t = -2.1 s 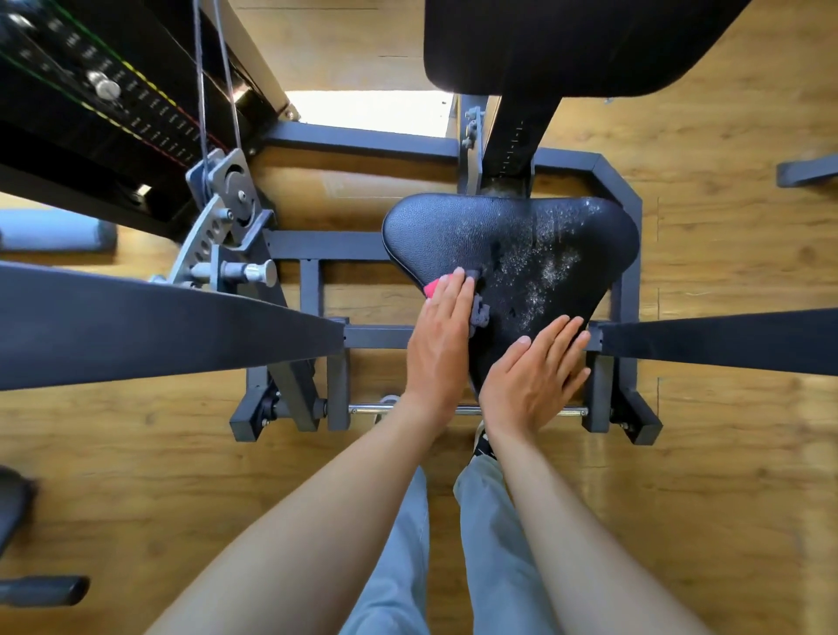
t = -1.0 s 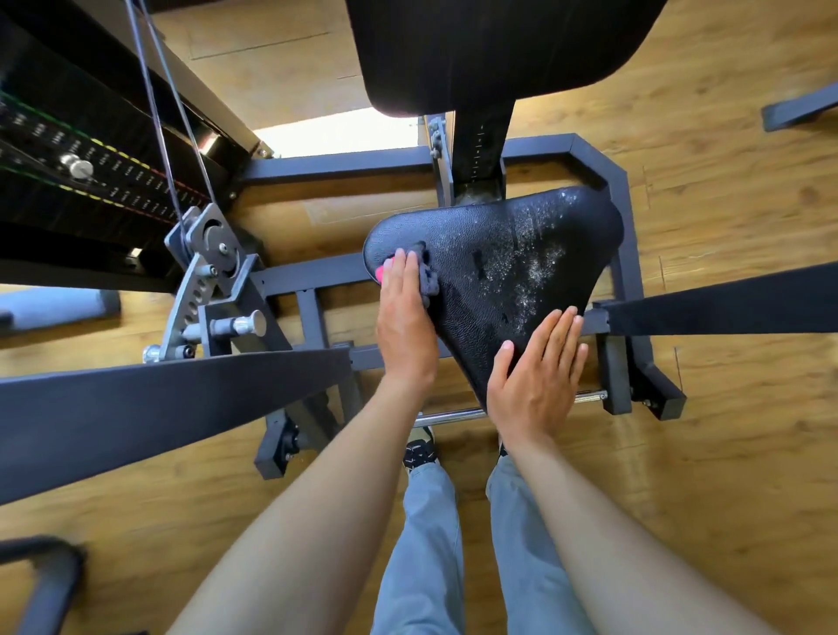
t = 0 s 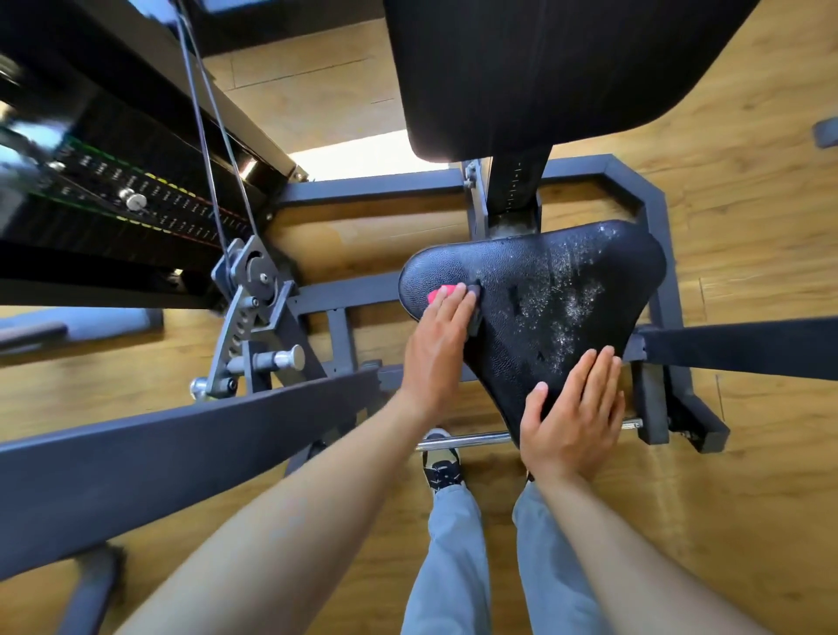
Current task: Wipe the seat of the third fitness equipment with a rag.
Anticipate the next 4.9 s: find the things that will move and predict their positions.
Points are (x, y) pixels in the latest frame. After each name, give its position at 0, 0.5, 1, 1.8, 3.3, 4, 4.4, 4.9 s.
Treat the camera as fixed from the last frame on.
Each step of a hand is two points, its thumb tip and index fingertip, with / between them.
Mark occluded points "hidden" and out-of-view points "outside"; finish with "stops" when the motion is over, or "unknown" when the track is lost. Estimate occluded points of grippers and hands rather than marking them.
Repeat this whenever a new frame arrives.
pink and gray rag: (457, 304) (488, 307) (495, 307) (526, 349) (608, 310) (607, 351) (578, 370) (637, 289)
left hand: (461, 327)/(469, 298) (483, 328)/(494, 296) (478, 335)/(499, 304) (517, 378)/(537, 350) (604, 329)/(611, 306) (592, 386)/(615, 360) (558, 389)/(597, 366) (621, 299)/(656, 262)
right hand: (552, 385)/(603, 356) (550, 385)/(601, 356) (551, 388)/(600, 358) (559, 394)/(600, 359) (570, 394)/(608, 370) (553, 399)/(632, 398) (525, 408)/(623, 388) (566, 379)/(620, 355)

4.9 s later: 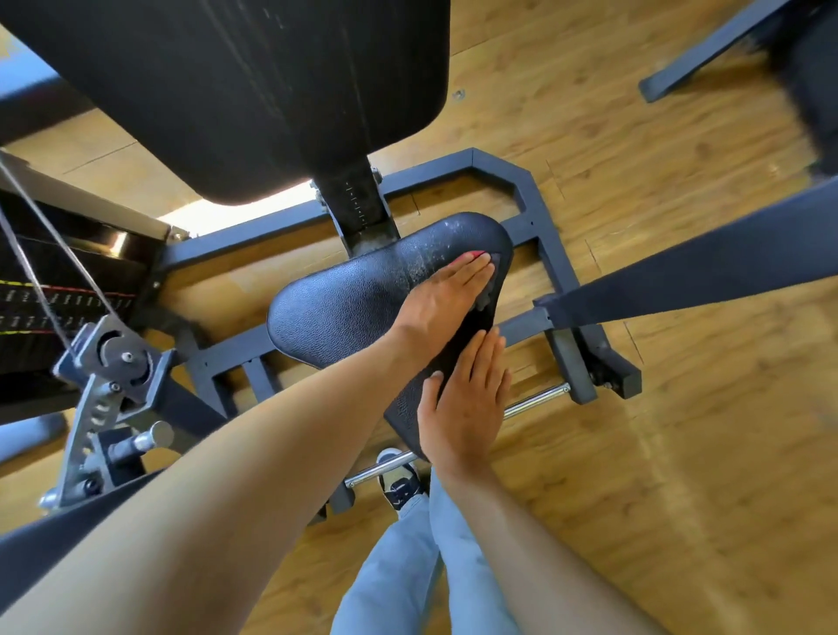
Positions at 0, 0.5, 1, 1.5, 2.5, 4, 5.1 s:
pink and gray rag: (482, 272) (491, 249) (495, 237) (422, 259) (467, 217) (393, 356) (433, 318)
left hand: (471, 286)/(491, 243) (481, 269)/(512, 249) (477, 236)/(500, 223) (413, 273)/(425, 230) (481, 253)/(486, 224) (387, 385)/(406, 352) (435, 340)/(454, 312)
right hand: (444, 374)/(487, 337) (446, 345)/(490, 318) (444, 345)/(489, 318) (445, 345)/(485, 316) (457, 339)/(491, 313) (457, 348)/(482, 314) (462, 356)/(483, 317)

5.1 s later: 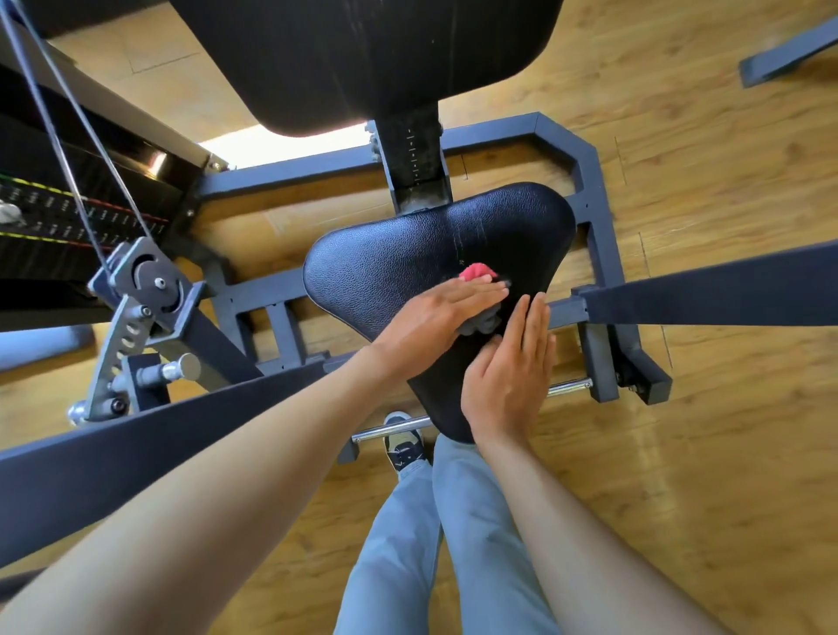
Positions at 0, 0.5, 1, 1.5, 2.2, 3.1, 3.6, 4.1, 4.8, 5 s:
pink and gray rag: (482, 295) (453, 323) (478, 247) (455, 296) (457, 317) (486, 264) (421, 295) (477, 234) (399, 269) (383, 281)
left hand: (481, 318)/(504, 291) (444, 351)/(469, 329) (493, 250)/(501, 267) (448, 318)/(469, 284) (445, 348)/(473, 318) (491, 278)/(510, 256) (407, 314)/(436, 282) (471, 253)/(486, 238) (383, 302)/(410, 262) (368, 304)/(397, 274)
right hand: (504, 339)/(533, 301) (505, 336)/(532, 301) (502, 339)/(530, 305) (499, 340)/(531, 305) (501, 340)/(531, 304) (499, 339)/(530, 303) (476, 334)/(514, 297) (481, 339)/(504, 300) stops

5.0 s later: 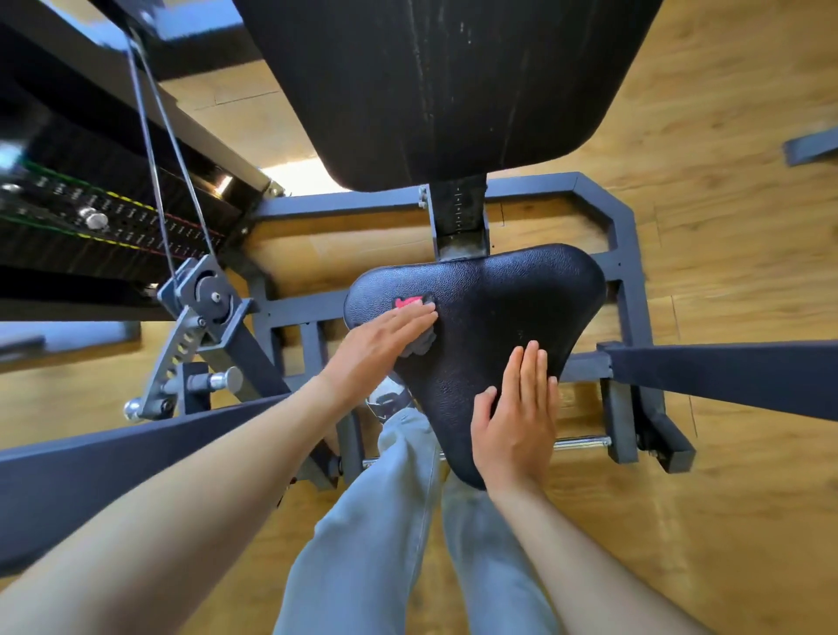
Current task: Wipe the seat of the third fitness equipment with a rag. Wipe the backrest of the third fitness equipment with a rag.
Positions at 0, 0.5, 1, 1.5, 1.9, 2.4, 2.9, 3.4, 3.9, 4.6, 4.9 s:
pink and gray rag: (416, 322) (441, 323) (436, 336) (483, 233) hidden hidden hidden hidden hidden hidden hidden
left hand: (400, 341)/(429, 317) (431, 342)/(453, 321) (420, 355)/(449, 316) (451, 249)/(486, 136) unknown
right hand: (502, 388)/(526, 352) (495, 385)/(522, 344) (498, 360)/(517, 305) (522, 244)/(574, 141) unknown

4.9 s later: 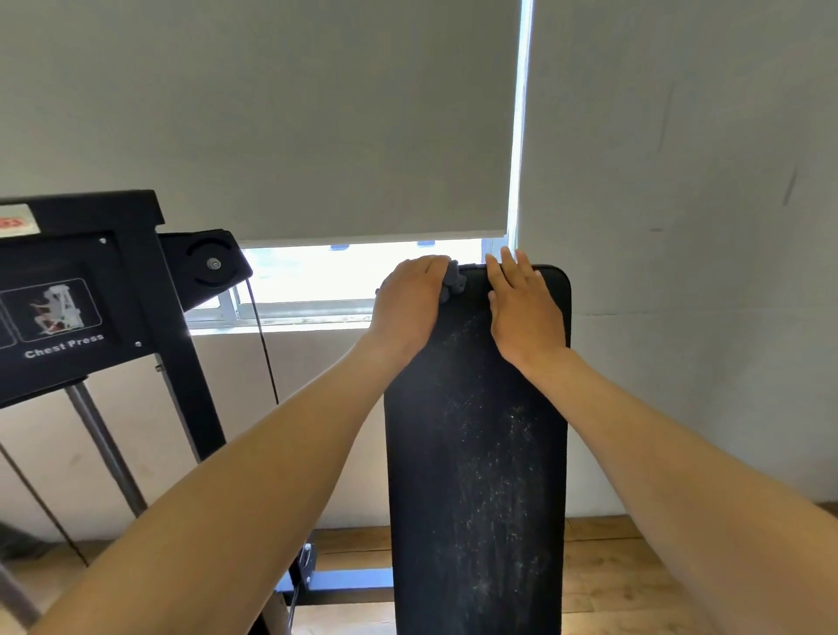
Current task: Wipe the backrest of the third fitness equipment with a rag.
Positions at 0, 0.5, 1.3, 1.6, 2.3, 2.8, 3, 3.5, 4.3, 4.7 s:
pink and gray rag: (450, 279) (478, 271) (409, 276) (473, 268) (416, 278) (426, 266) (483, 262) (498, 262) (495, 270) (509, 263)
left hand: (443, 278)/(448, 281) (468, 278)/(485, 284) (410, 293)/(413, 297) (460, 269)/(472, 277) (427, 278)/(429, 303) (410, 277)/(425, 278) (462, 270)/(471, 264) (476, 277)/(498, 268) (501, 287)/(468, 263) (455, 269)/(451, 258)
right hand: (494, 289)/(496, 251) (496, 291)/(497, 250) (493, 286)/(497, 245) (495, 288)/(497, 244) (496, 288)/(496, 248) (493, 289)/(492, 252) (505, 296)/(485, 260) (536, 319)/(538, 261) (506, 265)/(503, 260) (512, 270)/(500, 267)

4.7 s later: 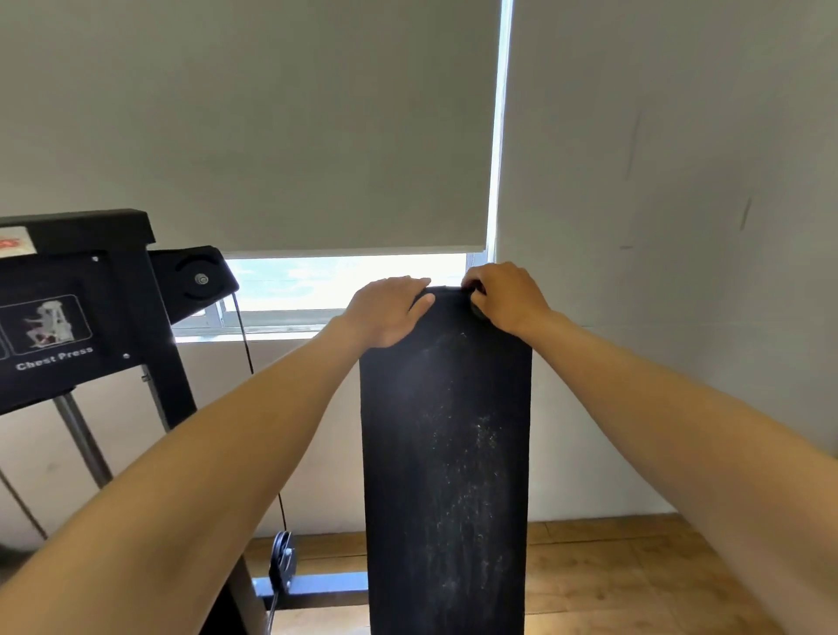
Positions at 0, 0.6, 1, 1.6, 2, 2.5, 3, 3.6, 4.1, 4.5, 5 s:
pink and gray rag: (477, 288) (483, 287) (472, 292) (464, 287) (456, 289) (472, 290) (477, 287) (478, 300) (492, 299) (500, 308) (507, 313)
left hand: (428, 293)/(426, 281) (415, 273)/(405, 300) (426, 285)/(438, 258) (421, 282)/(425, 253) (419, 282)/(421, 266) (414, 282)/(408, 288) (414, 284)/(403, 297) (415, 283)/(405, 297) (439, 313)/(462, 286) (440, 323)/(468, 299) (439, 321)/(468, 300)
right hand: (479, 294)/(469, 291) (476, 295)/(472, 278) (467, 317)/(457, 283) (474, 302)/(452, 281) (452, 295)/(438, 276) (481, 311)/(452, 274) (467, 311)/(468, 282) (465, 312)/(466, 279) (492, 333)/(495, 292) (499, 339)/(503, 295) (503, 347)/(514, 305)

